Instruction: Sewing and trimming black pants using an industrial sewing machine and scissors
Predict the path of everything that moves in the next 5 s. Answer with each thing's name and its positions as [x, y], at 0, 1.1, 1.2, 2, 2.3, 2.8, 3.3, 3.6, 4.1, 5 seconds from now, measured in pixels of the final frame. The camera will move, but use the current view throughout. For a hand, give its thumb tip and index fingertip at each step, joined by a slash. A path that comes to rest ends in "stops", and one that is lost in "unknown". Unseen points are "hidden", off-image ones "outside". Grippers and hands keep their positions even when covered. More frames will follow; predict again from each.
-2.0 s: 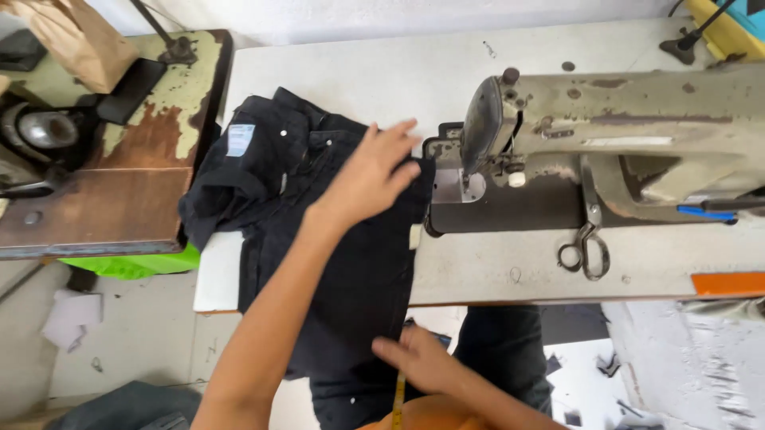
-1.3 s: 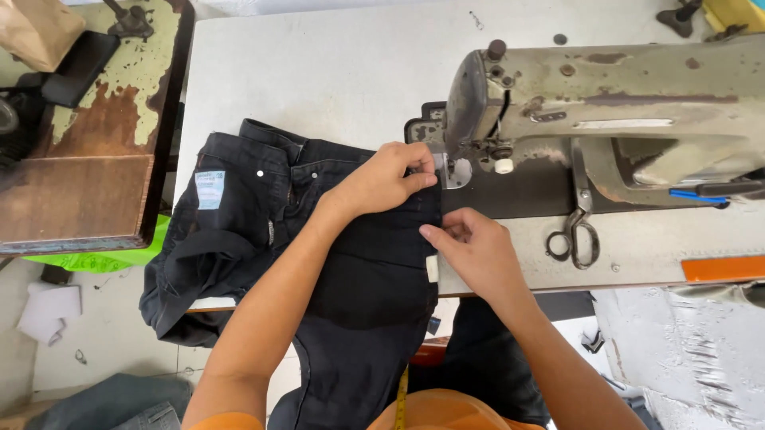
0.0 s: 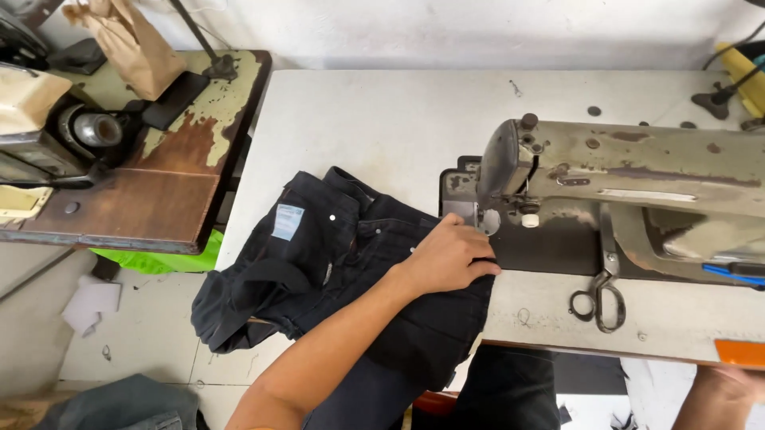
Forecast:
black pants: [341, 293] [358, 290] [359, 280] [358, 277] [356, 283] [364, 264] [365, 268] [365, 267] [366, 269] [366, 276]
left hand: [500, 272]/[487, 266] [474, 256]/[469, 241] [458, 264]/[459, 249] [463, 246]/[457, 253] [457, 277]/[464, 263] [466, 263]/[469, 235] [478, 270]/[470, 233] stops
right hand: [620, 285]/[599, 275] [466, 310]/[477, 280] [465, 310]/[476, 280] [467, 309]/[478, 276] [467, 310]/[476, 275] [487, 259]/[484, 231] [531, 203]/[524, 201] [528, 201]/[517, 213] [526, 229]/[532, 223] [695, 285]/[689, 277]

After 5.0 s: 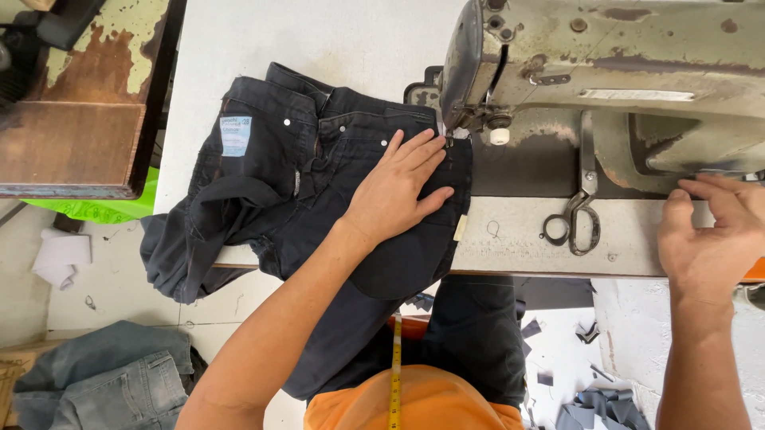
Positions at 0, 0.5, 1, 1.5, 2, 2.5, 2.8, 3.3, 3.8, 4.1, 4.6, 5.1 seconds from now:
black pants: [329, 201] [329, 203] [339, 210] [330, 210] [327, 207] [328, 206] [329, 210] [328, 214] [303, 199] [305, 197] [324, 208] [327, 183]
left hand: [452, 191]/[445, 150] [388, 217]/[375, 175] [343, 217]/[337, 186] [258, 283]/[284, 276] [276, 240]/[296, 234] [219, 231]/[229, 255] [240, 247]/[237, 250] [422, 275]/[438, 264] [370, 176]/[402, 168] [403, 172]/[401, 173] [452, 251]/[447, 245] [436, 225]/[442, 194]
right hand: [687, 192]/[682, 184] [417, 315]/[410, 308] [437, 327]/[428, 330] [448, 287]/[441, 294] [456, 224]/[459, 237] [463, 229]/[461, 244] [454, 232]/[465, 214] [480, 214]/[445, 201] [457, 178]/[449, 173] [450, 175]/[452, 169] [454, 209]/[453, 207] [461, 230]/[448, 203]

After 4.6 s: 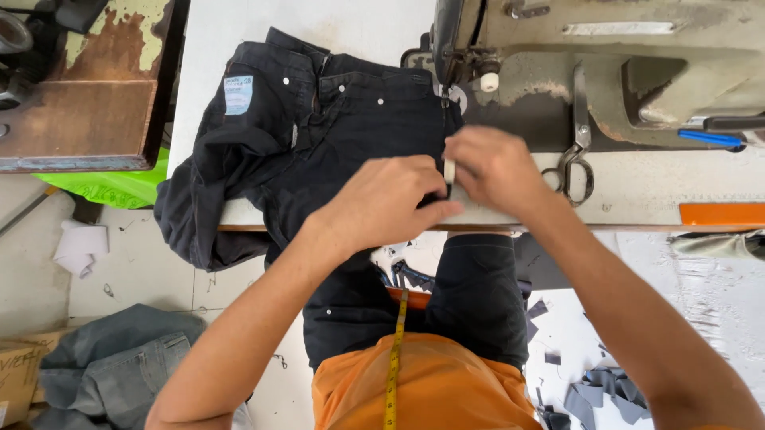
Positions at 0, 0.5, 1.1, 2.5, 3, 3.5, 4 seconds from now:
black pants: [323, 161] [326, 140] [326, 133] [320, 139] [317, 154] [348, 144] [337, 147]
left hand: [443, 193]/[439, 190] [430, 179]/[435, 150] [433, 168]/[437, 136] [421, 141]/[417, 109] [214, 212]/[219, 215] [319, 86]/[279, 31] [282, 178]/[301, 180]
right hand: [447, 163]/[446, 161] [455, 184]/[442, 159] [453, 177]/[443, 150] [455, 173]/[452, 145] [368, 267]/[394, 291] [426, 300]/[439, 299] [453, 172]/[453, 188]

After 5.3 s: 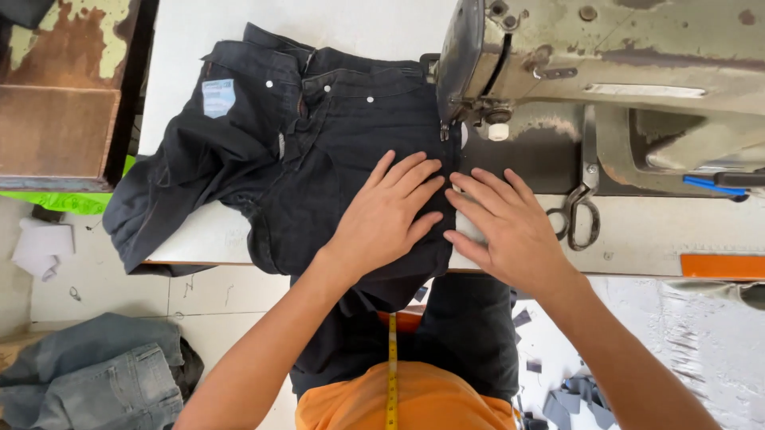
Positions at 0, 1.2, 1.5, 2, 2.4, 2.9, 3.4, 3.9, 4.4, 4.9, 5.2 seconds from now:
black pants: [317, 167] [318, 157] [310, 168] [314, 171] [315, 169] [314, 171] [312, 167] [311, 152] [314, 137] [313, 148] [311, 146]
left hand: [443, 212]/[444, 175] [318, 238]/[309, 216] [268, 242]/[265, 250] [252, 228]/[267, 239] [254, 222]/[267, 238] [235, 217]/[250, 230] [440, 196]/[451, 176] [431, 216]/[433, 181] [432, 191]/[436, 155] [247, 207]/[256, 209] [267, 172]/[273, 187]
right hand: [449, 231]/[448, 190] [442, 258]/[437, 243] [395, 288]/[398, 285] [380, 291]/[380, 285] [426, 294]/[415, 290] [441, 286]/[441, 290] [435, 306]/[441, 323] [433, 231]/[442, 189] [438, 214]/[441, 178] [442, 229]/[442, 200] [438, 228]/[444, 194]

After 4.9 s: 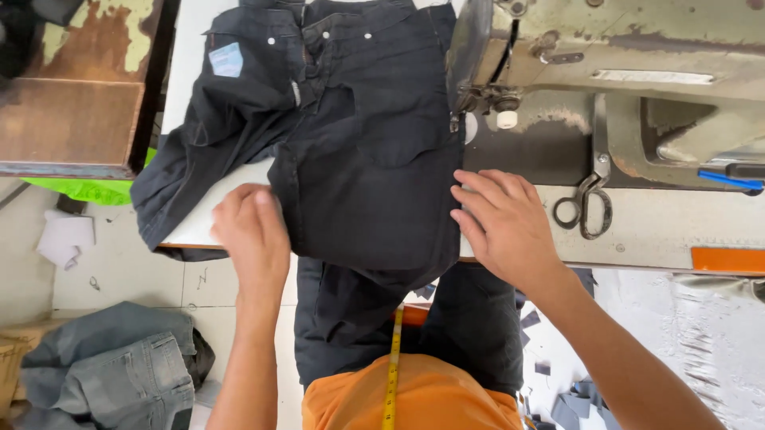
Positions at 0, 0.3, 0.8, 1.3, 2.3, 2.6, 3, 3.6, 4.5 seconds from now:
left hand: [265, 194]/[273, 196] [285, 161]/[290, 176] [238, 169]/[238, 162] [448, 252]/[447, 237] [395, 182]/[400, 184] [429, 184]/[431, 180] [286, 207]/[297, 207] [270, 142]/[271, 153] [458, 203]/[443, 142]
right hand: [453, 217]/[453, 190] [449, 216]/[455, 184] [450, 219]/[452, 186] [471, 197]/[448, 185] [454, 166]/[455, 163] [452, 161]/[447, 161] [463, 187]/[456, 186] [466, 186]/[453, 185] [450, 243]/[447, 233]

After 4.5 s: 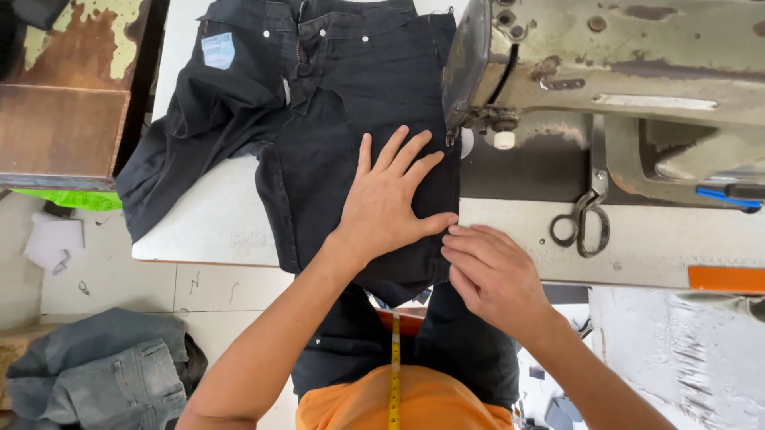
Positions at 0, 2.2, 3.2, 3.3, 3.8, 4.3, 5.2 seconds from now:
black pants: [320, 137] [321, 91] [217, 172] [221, 174] [222, 176] [227, 185] [238, 204]
metal tailor scissors: [595, 192] [595, 192] [432, 294] [432, 299] [412, 278] [405, 270] [408, 261]
left hand: [454, 219]/[439, 155] [439, 146]/[430, 68] [380, 249]/[342, 170] [383, 263]/[347, 182] [371, 254]/[341, 181] [364, 237]/[337, 157] [381, 273]/[349, 183]

